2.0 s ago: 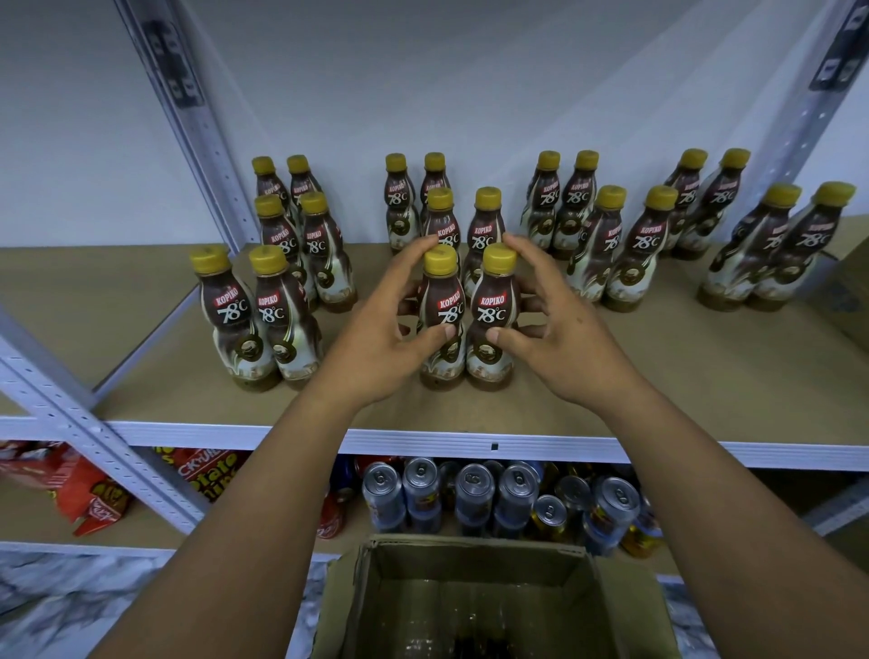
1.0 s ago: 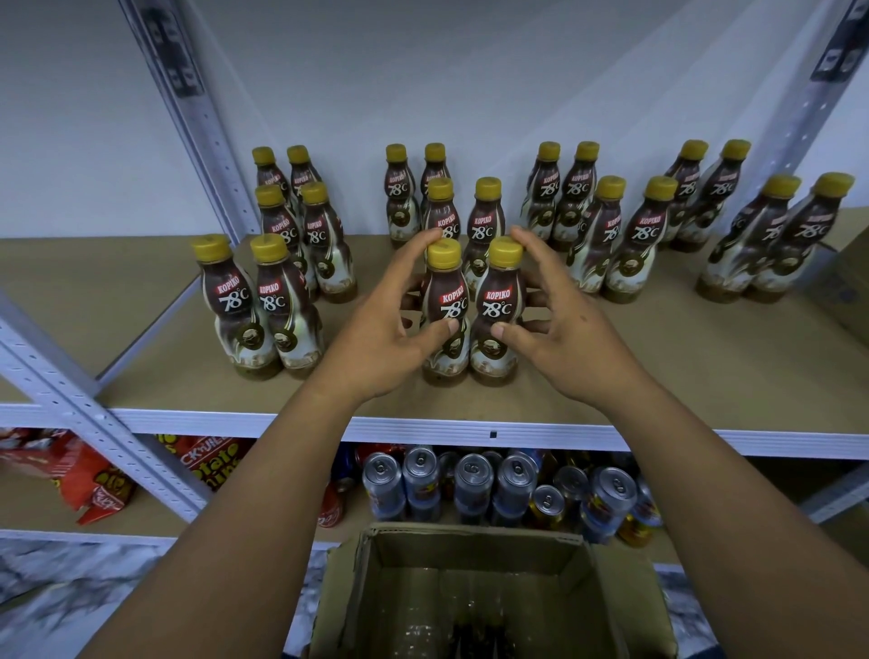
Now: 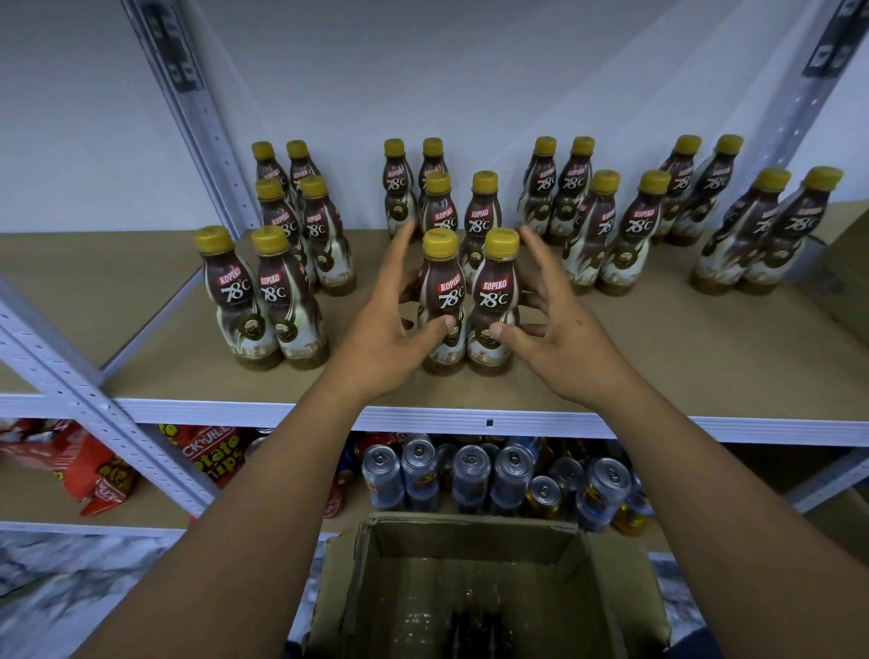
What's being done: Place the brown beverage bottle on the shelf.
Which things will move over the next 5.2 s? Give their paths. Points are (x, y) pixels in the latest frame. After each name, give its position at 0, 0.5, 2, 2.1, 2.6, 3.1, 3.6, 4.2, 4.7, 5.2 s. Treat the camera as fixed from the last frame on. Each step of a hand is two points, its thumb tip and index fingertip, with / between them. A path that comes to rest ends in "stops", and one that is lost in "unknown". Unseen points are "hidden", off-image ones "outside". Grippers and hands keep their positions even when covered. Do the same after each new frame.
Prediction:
brown Kopiko bottle with yellow cap: (462, 635) (462, 635) (462, 635) (464, 654) (466, 640) (474, 591) (535, 564) (663, 385) (667, 327) (681, 314)
brown Kopiko bottle with yellow cap: (496, 635) (496, 635) (496, 635) (499, 652) (494, 638) (531, 608) (702, 634) (846, 394) (822, 337) (827, 318)
left hand: (452, 319)/(409, 219) (446, 394)/(377, 304) (459, 653)/(444, 601) (462, 657)/(445, 603) (481, 657)/(468, 604) (485, 575)/(469, 511) (521, 502)/(525, 436) (656, 351)/(646, 266) (643, 321)/(644, 243) (653, 316)/(655, 237)
right hand: (493, 329)/(522, 229) (500, 390)/(554, 305) (503, 646)/(517, 597) (503, 647)/(515, 599) (479, 646)/(492, 599) (501, 579)/(514, 529) (603, 522)/(641, 445) (721, 346)/(787, 272) (715, 316)/(783, 244) (719, 312)/(796, 242)

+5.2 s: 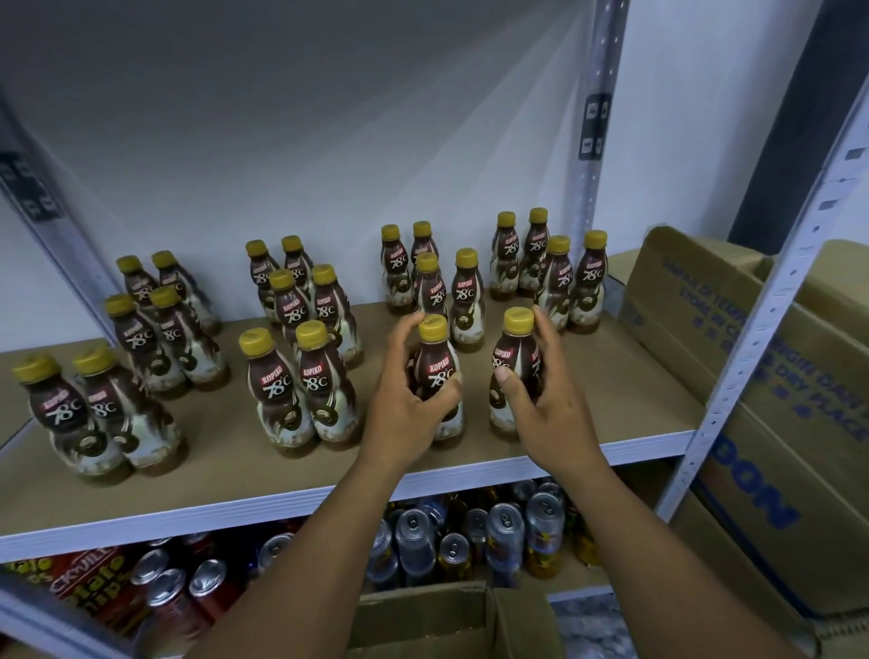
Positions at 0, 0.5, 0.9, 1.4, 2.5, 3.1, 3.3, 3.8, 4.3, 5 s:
brown Kopiko bottle with yellow cap: (515, 374) (515, 372) (509, 367) (508, 365) (507, 364) (507, 364) (507, 363) (500, 363) stops
left hand: (456, 376)/(430, 314) (455, 402)/(401, 332) (467, 394)/(405, 329) (447, 399)/(401, 335) (448, 397)/(399, 336) (468, 398)/(400, 331) (467, 396)/(399, 332) (466, 401)/(404, 332) (468, 401)/(405, 332) (378, 505)/(369, 476)
right hand: (500, 366)/(534, 305) (480, 390)/(536, 325) (486, 388)/(536, 328) (486, 389)/(539, 328) (485, 389)/(538, 328) (488, 394)/(535, 331) (488, 392)/(534, 331) (489, 393)/(535, 332) (488, 390)/(535, 331) (443, 499)/(462, 482)

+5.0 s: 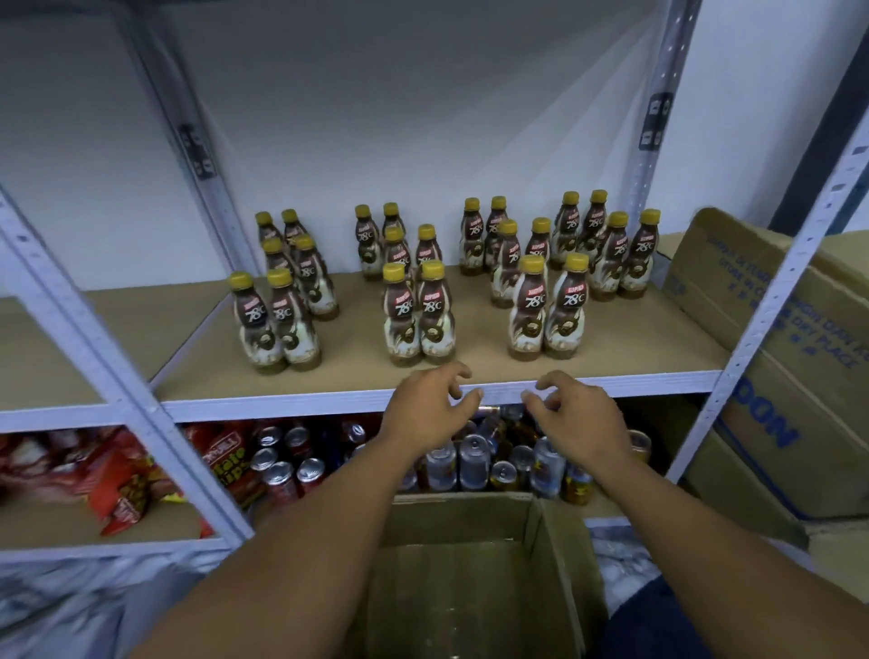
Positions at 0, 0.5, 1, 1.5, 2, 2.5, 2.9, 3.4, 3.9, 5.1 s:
brown Kopiko bottle with yellow cap: (255, 323) (255, 323) (249, 323) (240, 325) (213, 329) (202, 330) (200, 329) (200, 329) (192, 327) (192, 315)
brown Kopiko bottle with yellow cap: (293, 319) (293, 319) (291, 320) (281, 322) (257, 326) stops
left hand: (479, 390)/(469, 375) (252, 305)/(248, 303) (257, 314)/(244, 268) (240, 316)/(230, 268) (216, 318)/(203, 271) (206, 320)/(193, 272) (205, 319)/(192, 272) (205, 320)/(191, 271) (203, 310)/(180, 259) (277, 269)/(277, 239)
right hand: (525, 392)/(536, 387) (312, 304)/(326, 296) (273, 308)/(276, 263) (265, 309)/(265, 270) (238, 314)/(238, 272) (230, 315)/(232, 274) (230, 314)/(234, 273) (231, 314)/(231, 272) (216, 303)/(228, 256) (300, 267)/(299, 239)

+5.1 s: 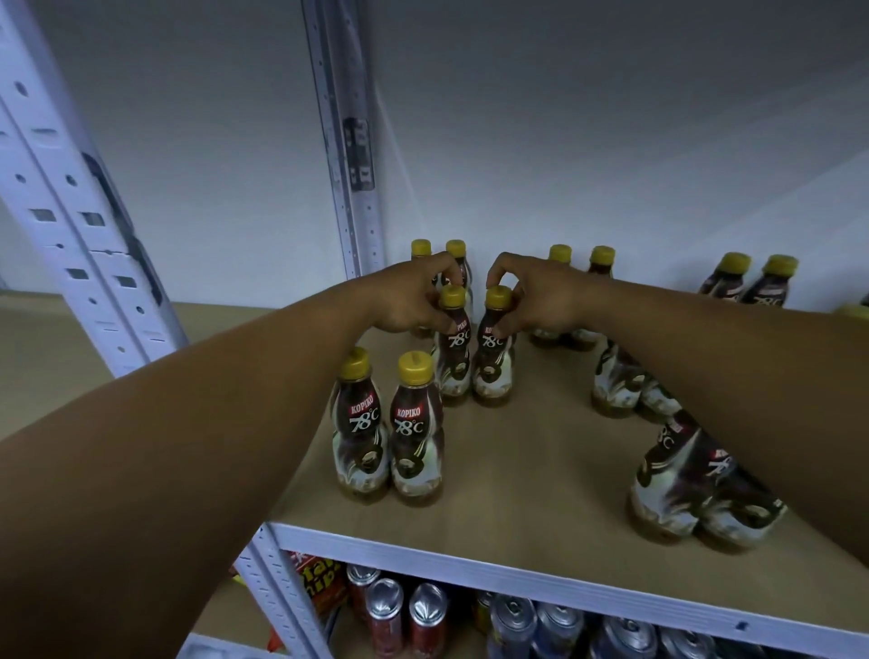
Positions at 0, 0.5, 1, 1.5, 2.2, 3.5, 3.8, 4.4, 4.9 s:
brown Kopiko bottle with yellow cap: (675, 469) (675, 469) (675, 469) (675, 469) (675, 469) (675, 469) (675, 469) (708, 478) (639, 473)
brown Kopiko bottle with yellow cap: (747, 496) (747, 496) (747, 496) (747, 496) (747, 496) (747, 496) (747, 496) (828, 499) (745, 496)
brown Kopiko bottle with yellow cap: (452, 345) (447, 345) (416, 332) (400, 334) (400, 335) (411, 329) stops
brown Kopiko bottle with yellow cap: (494, 347) (488, 346) (459, 345) (445, 344) (444, 343) (475, 347) stops
left hand: (454, 332)/(459, 289) (444, 332)/(453, 292) (415, 329)/(425, 289) (406, 331)/(413, 288) (405, 328)/(412, 286) (657, 326)/(652, 318) (737, 426)/(723, 380) (723, 459)/(712, 377) (653, 459)/(646, 376)
right hand: (488, 335)/(488, 292) (483, 335)/(485, 295) (456, 331)/(457, 290) (438, 331)/(441, 287) (438, 330)/(440, 286) (778, 336)/(795, 328) (810, 442)/(806, 382) (774, 466)/(801, 384) (715, 472)/(736, 392)

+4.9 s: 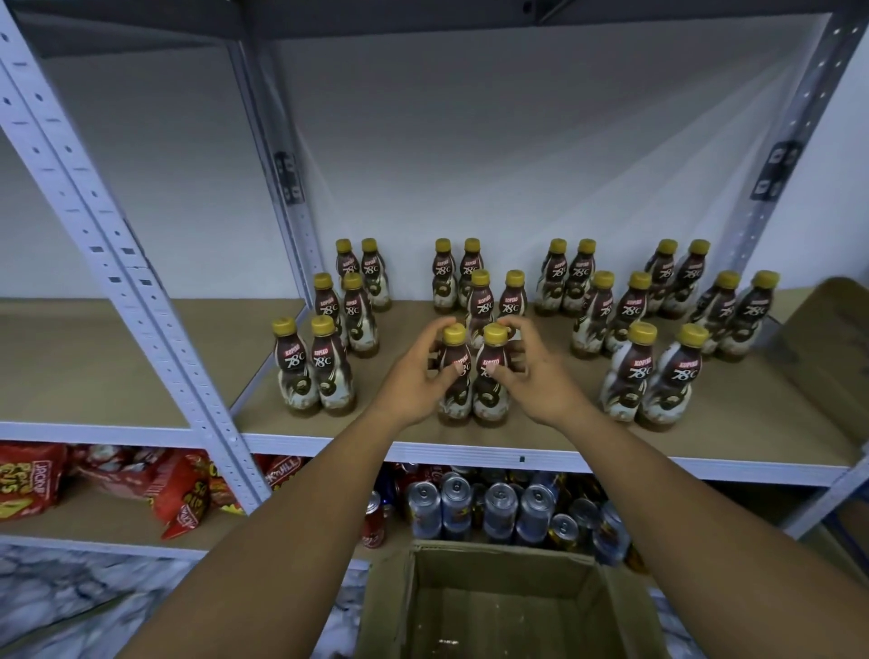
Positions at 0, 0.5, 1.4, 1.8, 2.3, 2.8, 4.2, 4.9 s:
brown Kopiko bottle with yellow cap: (455, 375) (441, 373) (436, 371) (434, 372) (434, 370) stops
brown Kopiko bottle with yellow cap: (492, 375) (477, 374) (471, 370) (471, 371) (471, 370) (471, 361) stops
brown Kopiko bottle with yellow cap: (481, 302) (481, 302) (481, 302) (481, 302) (481, 302) (481, 302) (462, 310) (444, 307)
brown Kopiko bottle with yellow cap: (512, 300) (512, 300) (512, 300) (512, 300) (512, 300) (512, 300) (493, 310) (473, 308)
left hand: (459, 366)/(455, 320) (442, 365)/(442, 320) (439, 363)/(441, 315) (437, 363)/(439, 315) (440, 362)/(438, 312) (435, 274)/(439, 261) (465, 306)/(469, 272) (445, 305)/(449, 273)
right hand: (487, 368)/(495, 323) (471, 366)/(478, 321) (465, 365)/(475, 319) (466, 364)/(475, 318) (466, 365)/(474, 318) (508, 272)/(509, 263) (489, 308)/(492, 275) (468, 307)/(471, 272)

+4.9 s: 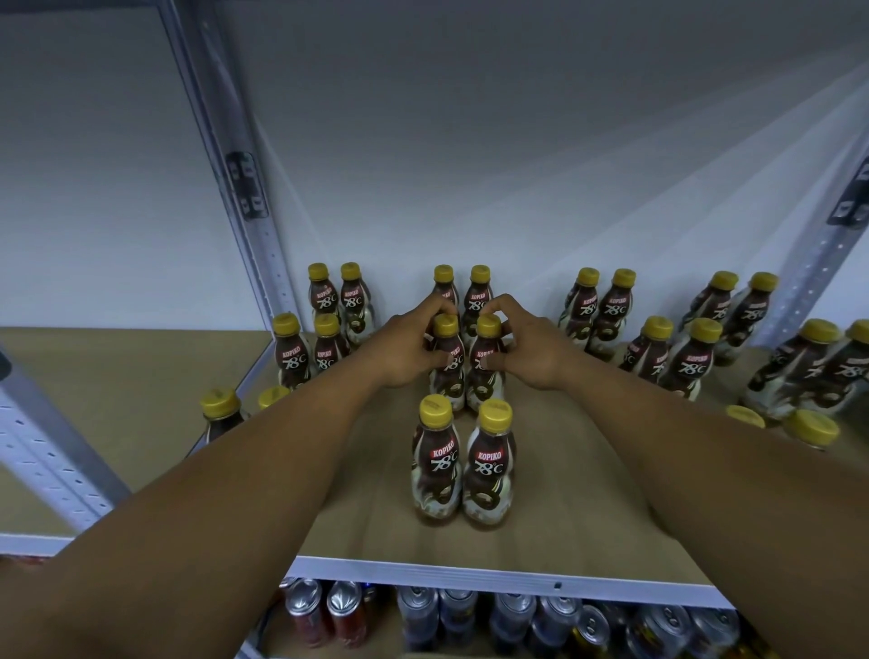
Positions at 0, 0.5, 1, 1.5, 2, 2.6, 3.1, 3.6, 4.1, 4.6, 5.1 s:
brown Kopiko bottle with yellow cap: (744, 419) (744, 419) (744, 419) (744, 419) (744, 419) (744, 419) (744, 419) (744, 419) (717, 480) (698, 475) (669, 476)
brown Kopiko bottle with yellow cap: (809, 433) (809, 433) (809, 433) (809, 433) (809, 433) (809, 433) (809, 433) (809, 433) (810, 499) (800, 499) (765, 501)
brown Kopiko bottle with yellow cap: (444, 288) (444, 288) (444, 288) (444, 299) (455, 299) stops
left hand: (448, 359)/(453, 316) (450, 359)/(455, 316) (447, 280)/(444, 259) (449, 299)/(448, 266) (455, 298)/(460, 265) (456, 279)/(448, 242) (531, 279)/(528, 267) (728, 422)/(718, 384) (754, 480)/(769, 415) (735, 470)/(729, 404) (700, 473)/(689, 402)
right hand: (479, 361)/(482, 313) (481, 362)/(483, 314) (505, 278)/(497, 260) (474, 300)/(477, 266) (485, 298)/(487, 267) (496, 277)/(503, 249) (634, 288)/(638, 284) (810, 405)/(800, 377) (789, 476)/(793, 408) (777, 472)/(796, 415) (746, 473)/(761, 416)

